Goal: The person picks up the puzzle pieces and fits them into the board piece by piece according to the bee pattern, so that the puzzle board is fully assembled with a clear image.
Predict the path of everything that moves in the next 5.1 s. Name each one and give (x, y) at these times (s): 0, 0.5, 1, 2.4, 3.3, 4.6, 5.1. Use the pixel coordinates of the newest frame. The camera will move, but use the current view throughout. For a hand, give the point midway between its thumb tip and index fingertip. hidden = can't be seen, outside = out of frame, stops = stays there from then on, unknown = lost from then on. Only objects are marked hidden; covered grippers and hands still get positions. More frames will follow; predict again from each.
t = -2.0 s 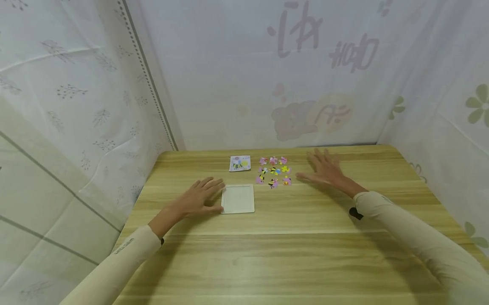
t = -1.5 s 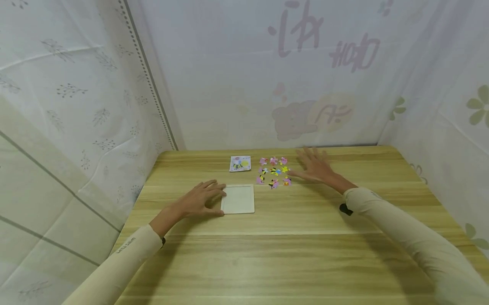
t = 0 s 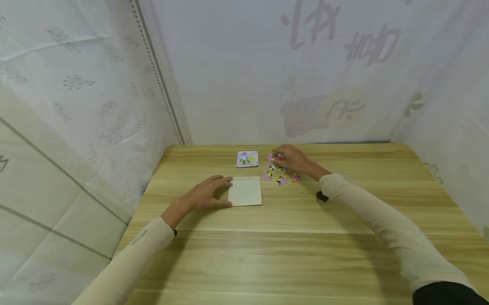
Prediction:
pink corner puzzle piece: (270, 157) (270, 158) (266, 162) (240, 184) (236, 184) stops
right hand: (268, 157) (265, 157) (262, 162) (235, 184) (231, 184) (268, 162) (276, 157)

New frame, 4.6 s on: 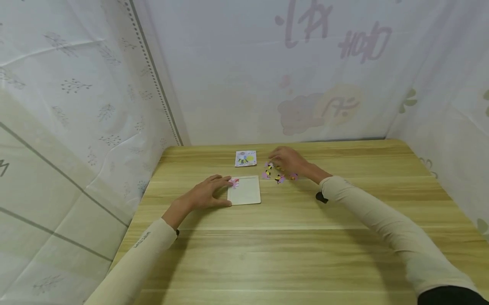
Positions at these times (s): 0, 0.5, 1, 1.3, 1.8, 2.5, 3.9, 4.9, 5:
pink puzzle piece with red spot: hidden (279, 156) (275, 156) (274, 156) (270, 159) (264, 166) (241, 181) stops
right hand: (265, 161) (274, 155) (270, 157) (269, 156) (266, 159) (260, 168) (239, 183) stops

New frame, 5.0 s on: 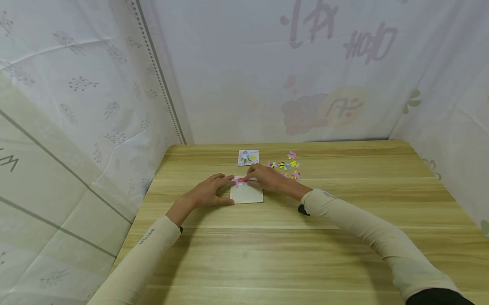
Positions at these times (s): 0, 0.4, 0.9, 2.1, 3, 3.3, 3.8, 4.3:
pink puzzle piece with yellow tip: (292, 155) (292, 155) (292, 155) (290, 156) (285, 157) (281, 159) (274, 161) (268, 169)
right hand: (240, 183) (245, 180) (262, 168) (284, 156) (281, 157) (277, 160) (270, 165) (263, 172)

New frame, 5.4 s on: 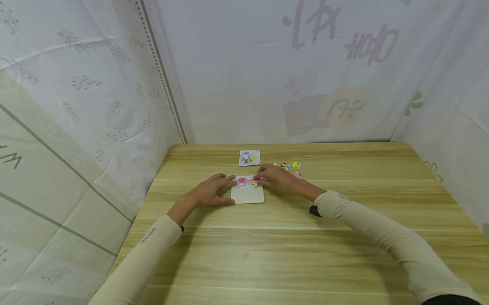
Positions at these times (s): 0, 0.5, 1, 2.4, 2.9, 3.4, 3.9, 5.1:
pink, white and striped puzzle piece: hidden hidden hidden (270, 166) (265, 169) (256, 177) (244, 185) (237, 189)
right hand: (251, 183) (250, 183) (252, 180) (265, 167) (260, 172) (250, 180) (241, 186) (232, 192)

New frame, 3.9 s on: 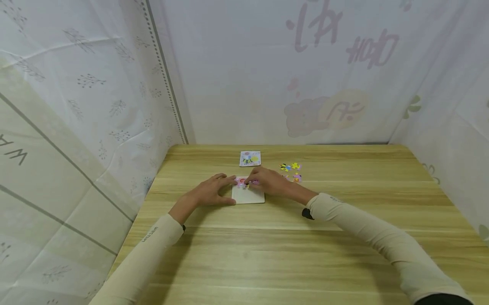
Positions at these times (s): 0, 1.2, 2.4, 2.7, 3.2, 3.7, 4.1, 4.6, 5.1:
right hand: (242, 186) (233, 192) (235, 191) (241, 187) (261, 175) (278, 169) (276, 169) (274, 164) (273, 166)

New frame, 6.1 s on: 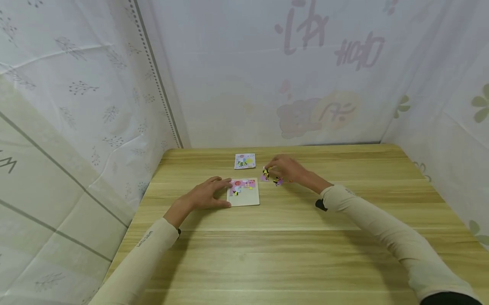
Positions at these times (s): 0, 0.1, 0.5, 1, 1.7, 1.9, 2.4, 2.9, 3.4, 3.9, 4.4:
blue and bee-striped puzzle piece: (267, 171) (265, 172) (258, 177) (250, 184) (242, 193) stops
right hand: (263, 172) (262, 173) (254, 179) (246, 185) (238, 194) (237, 194) (238, 193) (253, 180) (273, 170) (287, 168) (285, 168)

